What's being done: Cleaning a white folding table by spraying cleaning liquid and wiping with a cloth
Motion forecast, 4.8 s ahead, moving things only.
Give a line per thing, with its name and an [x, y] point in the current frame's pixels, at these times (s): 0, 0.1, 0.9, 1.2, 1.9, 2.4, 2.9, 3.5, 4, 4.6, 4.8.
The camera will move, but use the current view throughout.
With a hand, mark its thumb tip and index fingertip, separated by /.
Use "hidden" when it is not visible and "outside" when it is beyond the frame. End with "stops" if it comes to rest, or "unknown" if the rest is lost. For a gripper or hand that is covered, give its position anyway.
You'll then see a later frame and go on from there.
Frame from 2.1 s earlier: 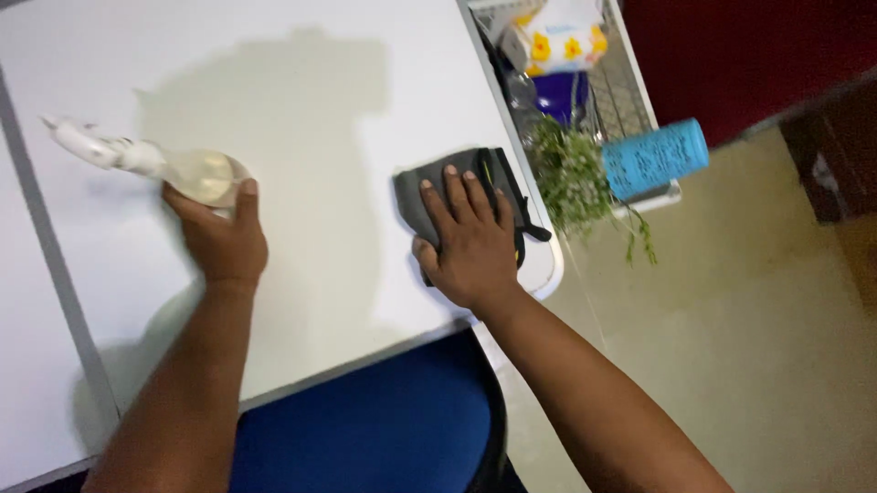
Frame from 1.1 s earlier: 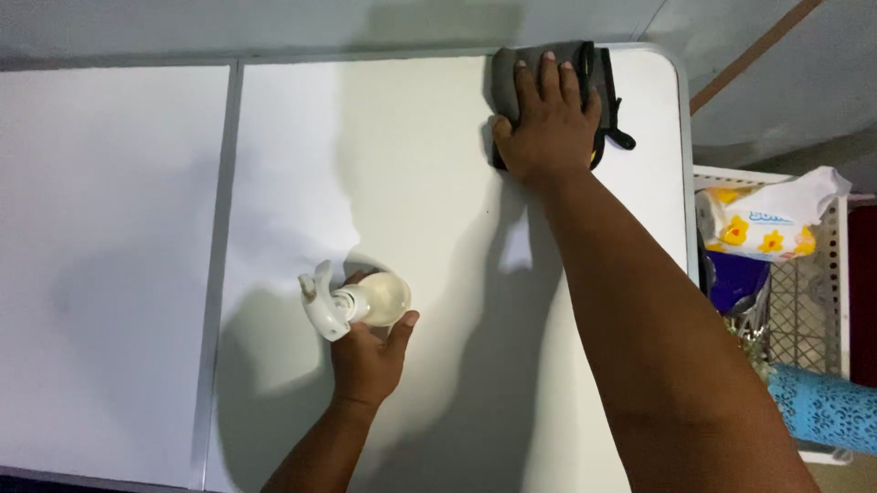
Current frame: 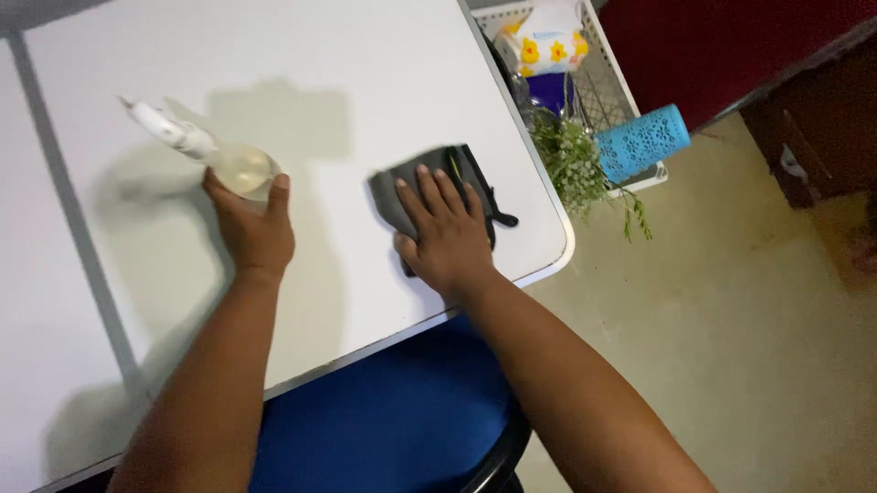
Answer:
clear spray bottle with white trigger: [219, 155] [222, 156] [239, 162] [248, 172] [244, 161] [226, 146] [223, 171] [254, 202] [276, 210] [317, 119] [333, 134]
folded dark grey cloth: [436, 201] [437, 208] [367, 58] outside [361, 28] [445, 178] [474, 217] [456, 51] outside [438, 58] [443, 102]
left hand: [282, 179]/[220, 167] [284, 179]/[220, 165] [292, 172]/[237, 163] [291, 179]/[239, 153] [298, 171]/[247, 173] [283, 170]/[227, 155] [286, 196]/[229, 176] [310, 215]/[266, 209] [328, 210]/[288, 188] [371, 151]/[308, 127] [384, 171]/[324, 143]
right hand: [402, 237]/[400, 185] [403, 243]/[402, 191] [327, 91]/[329, 36] [292, 19]/outside [326, 61]/[323, 8] [407, 210]/[412, 159] [434, 247]/[442, 196] [411, 80]/[425, 26] outside [398, 87]/[410, 31] [398, 136]/[411, 77]

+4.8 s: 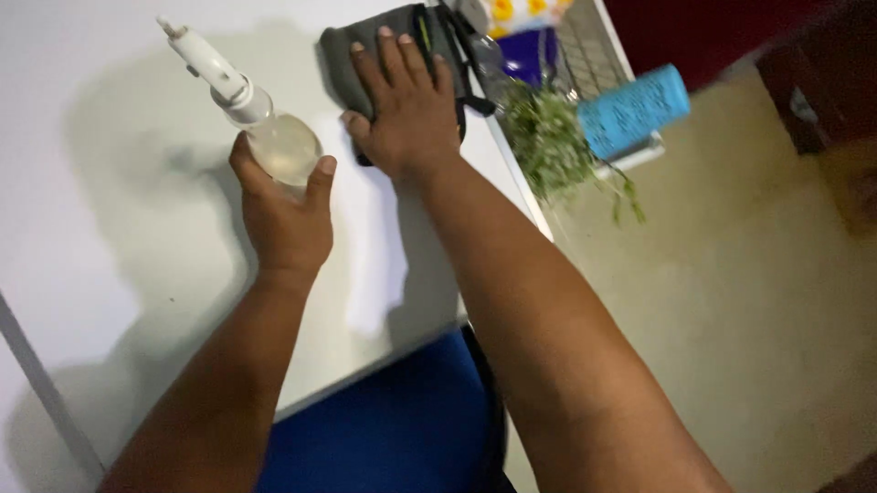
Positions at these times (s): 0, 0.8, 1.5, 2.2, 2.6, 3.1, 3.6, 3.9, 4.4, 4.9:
clear spray bottle with white trigger: [260, 120] [249, 130] [177, 76] [195, 73] [182, 36] [105, 81] [157, 280] [164, 289] [150, 305] [175, 320]
folded dark grey cloth: [397, 75] [440, 169] outside outside [418, 72] [449, 204] [467, 232] [395, 234] [325, 253] [443, 188]
left hand: [327, 162]/[250, 132] [315, 176]/[251, 145] [245, 98]/[180, 83] [259, 99]/[192, 79] [254, 78]/[181, 57] [191, 120]/[130, 99] [220, 298]/[166, 279] [220, 315]/[163, 284] [203, 329]/[162, 299] [222, 338]/[176, 302]
right hand: [347, 118]/[358, 46] [390, 203]/[402, 139] outside outside [370, 109]/[384, 45] [400, 247]/[411, 181] [433, 266]/[426, 209] [375, 268]/[350, 216] [326, 296]/[283, 248] [411, 211]/[407, 157]

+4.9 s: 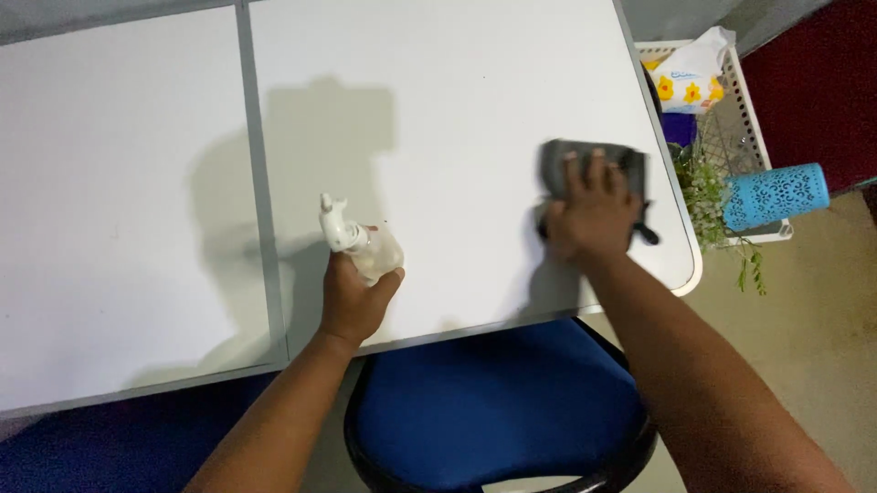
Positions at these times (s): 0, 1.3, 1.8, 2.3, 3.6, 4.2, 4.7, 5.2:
clear spray bottle with white trigger: [364, 246] [406, 253] [400, 263] [414, 259] [342, 232] [315, 208] [324, 213] [323, 215]
folded dark grey cloth: [595, 189] [564, 218] [569, 221] [565, 223] [559, 233] [557, 211] [425, 188] [511, 160]
left hand: [397, 270]/[367, 233] [427, 241]/[395, 183] [439, 210]/[427, 207] [463, 209]/[443, 201] [370, 186]/[358, 192] [340, 196]/[296, 158] [349, 208]/[340, 204] [347, 208]/[339, 206]
right hand: [559, 205]/[567, 158] [540, 241]/[532, 196] [540, 242]/[537, 197] [541, 244]/[534, 198] [533, 258]/[531, 208] [532, 231]/[528, 180] [404, 224]/[383, 180] [490, 187]/[482, 139]

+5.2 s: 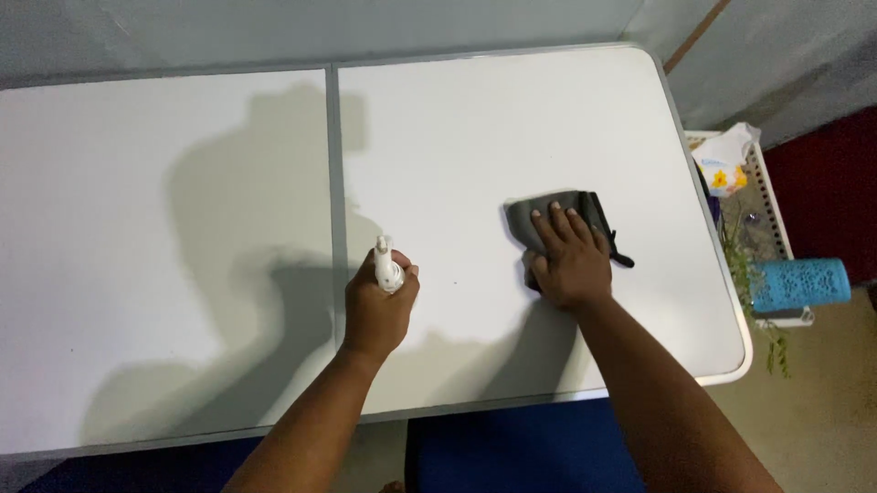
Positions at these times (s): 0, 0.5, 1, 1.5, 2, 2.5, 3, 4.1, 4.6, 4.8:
clear spray bottle with white trigger: [389, 278] [348, 259] [345, 217] [350, 208] [348, 212] [349, 212] [347, 216] [357, 138] stops
folded dark grey cloth: [562, 237] [501, 208] [524, 183] [476, 180] [560, 150] [432, 162] [593, 105] [616, 116] [448, 98] [473, 91]
left hand: [412, 273]/[405, 271] [393, 255]/[352, 239] [399, 224]/[334, 201] [393, 225]/[338, 209] [395, 227]/[336, 209] [395, 229]/[344, 211] [394, 231]/[341, 204] [404, 161]/[351, 138] stops
right hand: [540, 259]/[534, 215] [470, 226]/[473, 184] [508, 209]/[500, 165] [447, 197]/[449, 154] [538, 168]/[541, 126] [409, 183]/[411, 151] [565, 120]/[574, 82] [588, 126]/[603, 90] [423, 127]/[416, 90] [452, 109]/[443, 81]

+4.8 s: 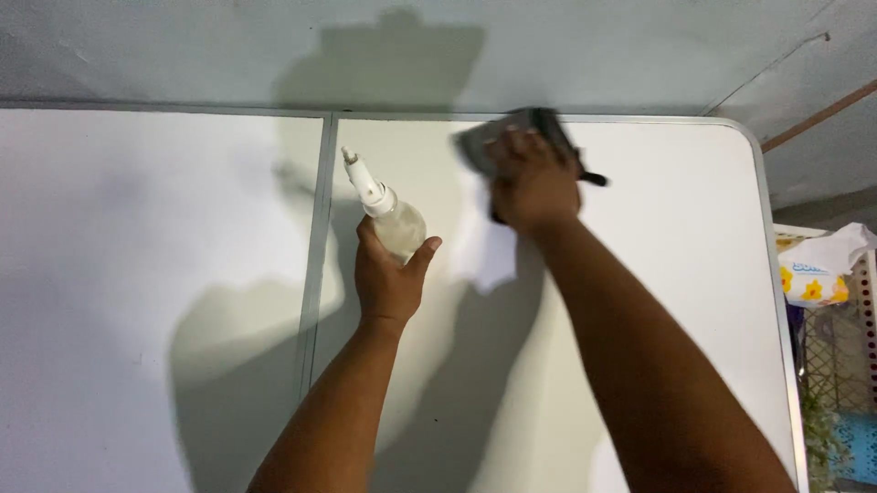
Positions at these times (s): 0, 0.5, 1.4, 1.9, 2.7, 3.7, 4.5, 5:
clear spray bottle with white trigger: [388, 214] [394, 212] [396, 202] [399, 205] [430, 348] [412, 360] [410, 362] [403, 360]
folded dark grey cloth: [523, 159] [618, 176] [608, 302] [652, 349] [567, 375] [683, 381] [670, 393] [517, 444]
left hand: [440, 240]/[380, 214] [440, 239]/[382, 211] [440, 238]/[387, 210] [441, 240]/[393, 213] [467, 376]/[415, 339] [454, 390]/[401, 350] [453, 391]/[399, 355] [450, 388]/[394, 355]
right hand: [498, 177]/[492, 144] [580, 182]/[597, 141] [566, 298]/[593, 260] [618, 359]/[628, 314] [542, 401]/[541, 363] [638, 387]/[662, 342] [655, 418]/[649, 373] outside/[481, 449]

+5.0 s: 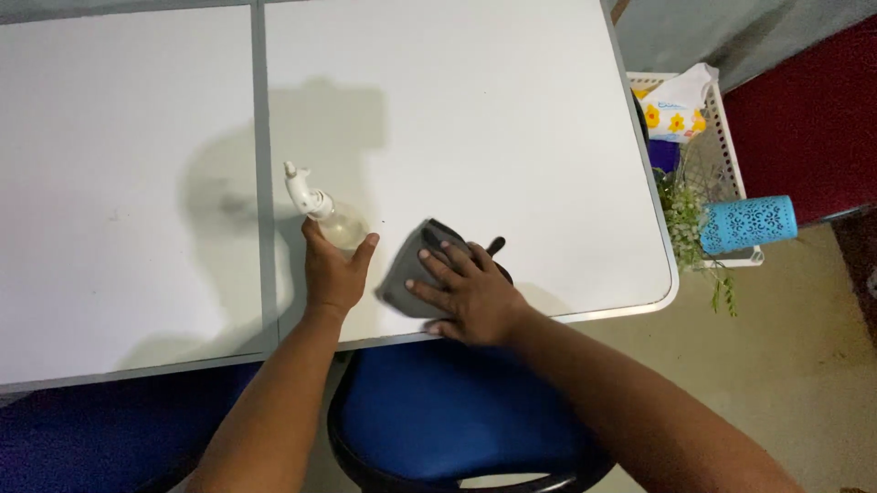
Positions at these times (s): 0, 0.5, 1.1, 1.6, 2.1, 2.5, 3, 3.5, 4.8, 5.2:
clear spray bottle with white trigger: [329, 215] [333, 218] [335, 216] [339, 217] [341, 219] [344, 223] [354, 238] [346, 236] [294, 183] [294, 158]
folded dark grey cloth: [441, 274] [619, 226] [539, 211] [425, 180] [583, 180] [478, 214] [505, 204] [458, 199] [403, 139] [550, 110]
left hand: [376, 235]/[321, 215] [377, 234]/[323, 214] [381, 234]/[327, 213] [383, 234]/[330, 215] [380, 234]/[329, 216] [380, 240]/[330, 217] [387, 254]/[340, 227] [385, 255]/[338, 234] [342, 193]/[290, 180] [344, 177]/[287, 160]
right hand: [429, 331]/[410, 283] [580, 237]/[602, 200] [527, 238]/[518, 196] [406, 216]/[405, 174] [557, 192]/[571, 157] [456, 239]/[459, 195] [499, 206]/[508, 185] [471, 213]/[482, 170] [368, 158]/[364, 116] [506, 103]/[528, 69]

